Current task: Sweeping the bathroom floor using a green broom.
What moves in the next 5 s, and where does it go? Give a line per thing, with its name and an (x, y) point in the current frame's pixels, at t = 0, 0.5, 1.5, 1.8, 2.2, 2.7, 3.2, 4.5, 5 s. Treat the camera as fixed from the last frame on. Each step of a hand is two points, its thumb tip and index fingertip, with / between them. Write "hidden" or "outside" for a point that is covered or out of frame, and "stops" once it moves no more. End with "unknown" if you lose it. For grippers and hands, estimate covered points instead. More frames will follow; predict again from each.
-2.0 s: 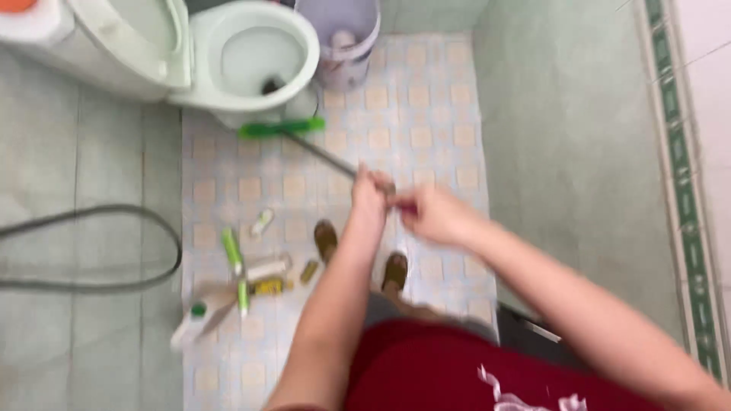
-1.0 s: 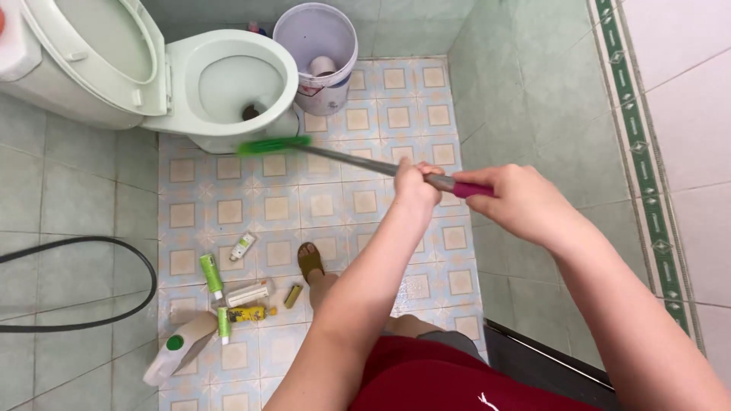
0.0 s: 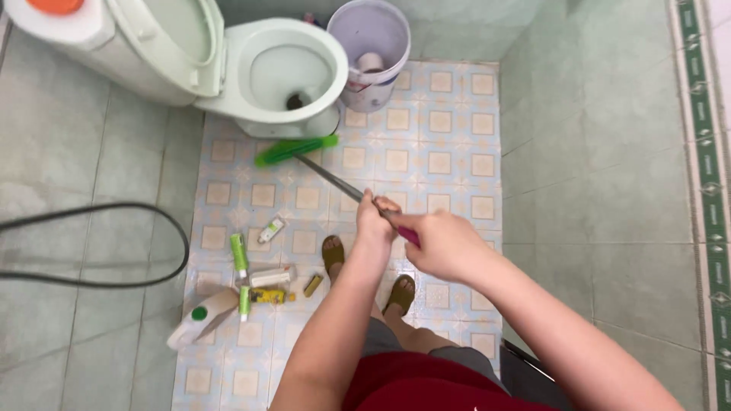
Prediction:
green broom with metal handle and pink grip: (346, 188) (323, 202) (250, 162) (228, 145) (189, 238) (210, 209) (204, 209) (208, 129) (200, 133)
large green tube: (239, 255) (239, 255) (239, 255) (239, 255) (239, 255) (239, 255) (176, 282) (259, 277) (259, 277)
small white tube with green label: (272, 229) (272, 229) (272, 229) (272, 229) (272, 229) (272, 229) (196, 249) (268, 249) (268, 249)
left hand: (366, 190)/(375, 202) (346, 191)/(354, 200) (287, 157)/(301, 159) (275, 151)/(290, 155) (237, 208)/(248, 197) (258, 177)/(262, 176) (249, 174)/(256, 175) (282, 134)/(260, 111) (264, 111)/(267, 105)
right hand: (417, 249)/(393, 230) (400, 243)/(367, 231) (291, 170)/(280, 161) (262, 182)/(251, 158) (203, 193)/(184, 208) (225, 131)/(230, 143) (184, 115)/(186, 122) (267, 106)/(255, 98) (237, 84)/(230, 84)

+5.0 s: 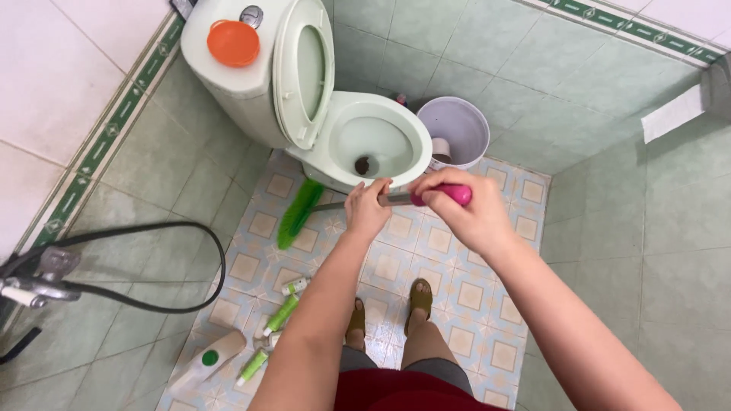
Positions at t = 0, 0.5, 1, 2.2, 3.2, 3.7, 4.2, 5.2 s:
green broom with metal handle and pink grip: (343, 204) (313, 194) (288, 182) (217, 186) (220, 190) (152, 221) (90, 401) outside
left hand: (386, 189)/(389, 183) (348, 199)/(354, 188) (352, 183)/(330, 148) (253, 201)/(255, 192) (238, 194)/(237, 193) (222, 182)/(216, 185) (146, 313)/(139, 316) (197, 338)/(192, 351)
right hand: (428, 196)/(420, 193) (383, 236)/(363, 231) (351, 194)/(333, 201) (205, 264)/(200, 265) (188, 275)/(183, 279) (129, 229)/(99, 239) (141, 345)/(137, 352) outside

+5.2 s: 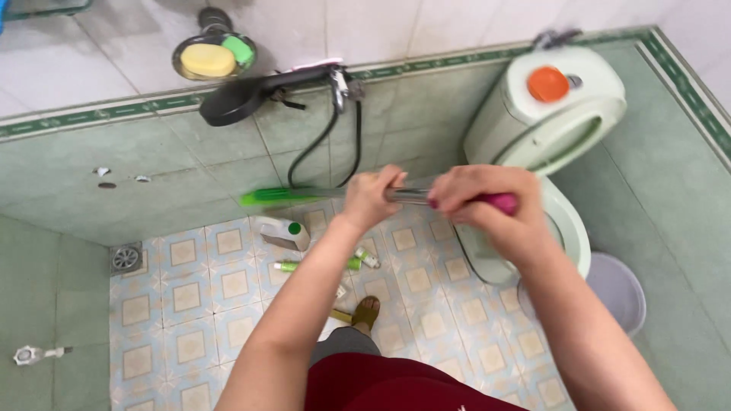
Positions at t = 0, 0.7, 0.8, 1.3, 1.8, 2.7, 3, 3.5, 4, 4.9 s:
green broom with metal handle and pink grip: (340, 193) (275, 287) (261, 283) (170, 265) (106, 267) (105, 289) (90, 275) (126, 221) (178, 217) (145, 272)
left hand: (403, 179)/(397, 180) (350, 246)/(345, 247) (332, 240)/(327, 241) (276, 225)/(271, 228) (238, 227)/(228, 233) (195, 258)/(195, 257) (174, 260)/(176, 258) (211, 205)/(213, 201) (258, 210)/(266, 204) (241, 254)/(245, 252)
right hand: (457, 221)/(448, 213) (412, 374)/(405, 368) (377, 371)/(371, 370) (179, 346)/(172, 347) (200, 339)/(181, 333) (128, 324)/(117, 326) (104, 316)/(93, 316) (150, 224)/(130, 228) (206, 234)/(186, 225) (175, 261)/(157, 273)

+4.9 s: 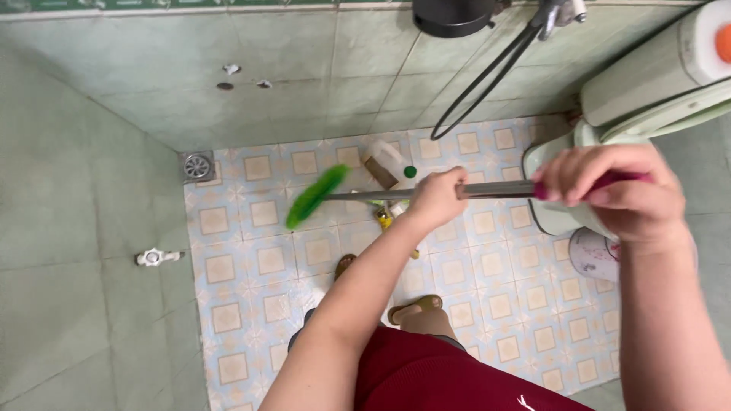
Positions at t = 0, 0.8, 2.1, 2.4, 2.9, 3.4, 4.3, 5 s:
green broom with metal handle and pink grip: (405, 194) (439, 297) outside (568, 407) outside (712, 386) outside outside
large green tube: (554, 270) (554, 270) (554, 270) (593, 342) (457, 217) (457, 217) hidden hidden
white cylindrical bottle: (407, 219) (407, 219) (407, 219) outside outside hidden hidden hidden
yellow bottle: (385, 220) (385, 220) (385, 220) (413, 253) (393, 265) stops
small gold box: (408, 247) (408, 247) (408, 247) outside outside hidden hidden hidden
left hand: (468, 186)/(468, 184) (477, 294)/(482, 284) outside (525, 401)/(531, 400) outside (630, 378)/(632, 381) outside outside
right hand: (601, 197)/(583, 208) (625, 380)/(602, 375) outside outside outside outside outside outside

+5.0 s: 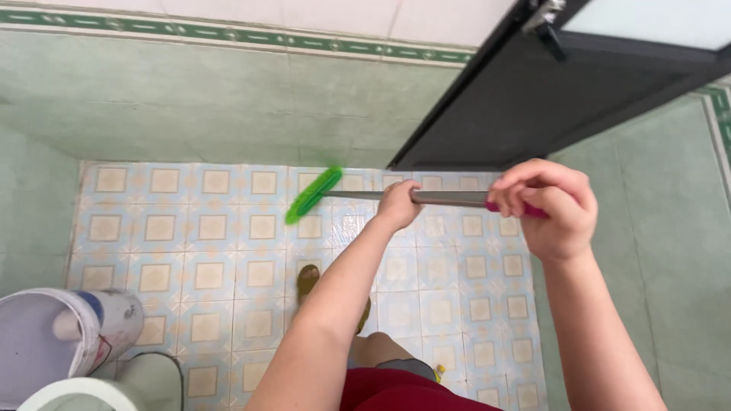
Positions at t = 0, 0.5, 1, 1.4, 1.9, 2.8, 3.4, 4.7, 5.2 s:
green broom with metal handle and pink grip: (379, 195) (272, 199) (64, 182) (20, 160) (60, 171) outside outside outside outside
left hand: (422, 203)/(420, 186) (316, 212)/(314, 206) (163, 187)/(153, 189) (126, 149)/(128, 160) (165, 167)/(157, 175) (4, 162)/outside outside/(5, 152) (52, 149)/(58, 162) (104, 129)/(109, 132)
right hand: (530, 198)/(501, 188) (389, 222)/(375, 214) (141, 172)/(117, 180) (47, 139)/(7, 137) (120, 154)/(90, 150) outside outside outside (12, 14)/outside

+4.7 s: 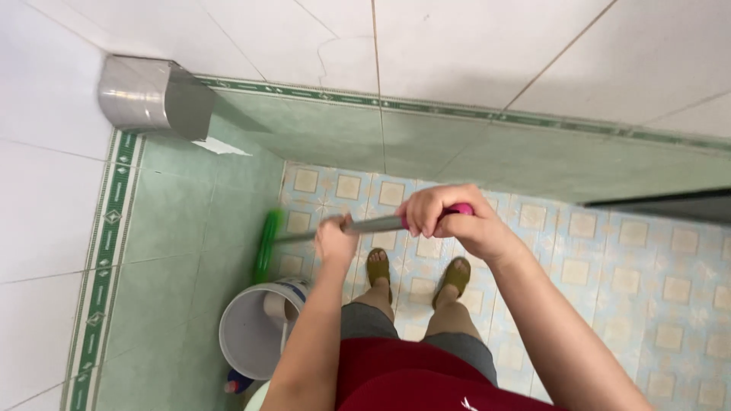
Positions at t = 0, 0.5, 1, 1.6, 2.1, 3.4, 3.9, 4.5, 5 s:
green broom with metal handle and pink grip: (320, 234) (344, 200) (330, 205) (340, 210) (322, 197) (606, 335) (386, 285) (601, 380) (450, 383)
left hand: (349, 218)/(347, 226) (392, 204)/(392, 204) (386, 197)/(381, 204) (389, 204)/(388, 205) (377, 193)/(376, 197) (616, 346)/(617, 339) (361, 254)/(382, 251) outside (460, 290)/(468, 295)
right hand: (439, 231)/(434, 235) (489, 207)/(474, 207) (459, 228)/(446, 230) (481, 228)/(468, 227) (454, 210)/(445, 215) outside (509, 402)/(497, 394) outside outside

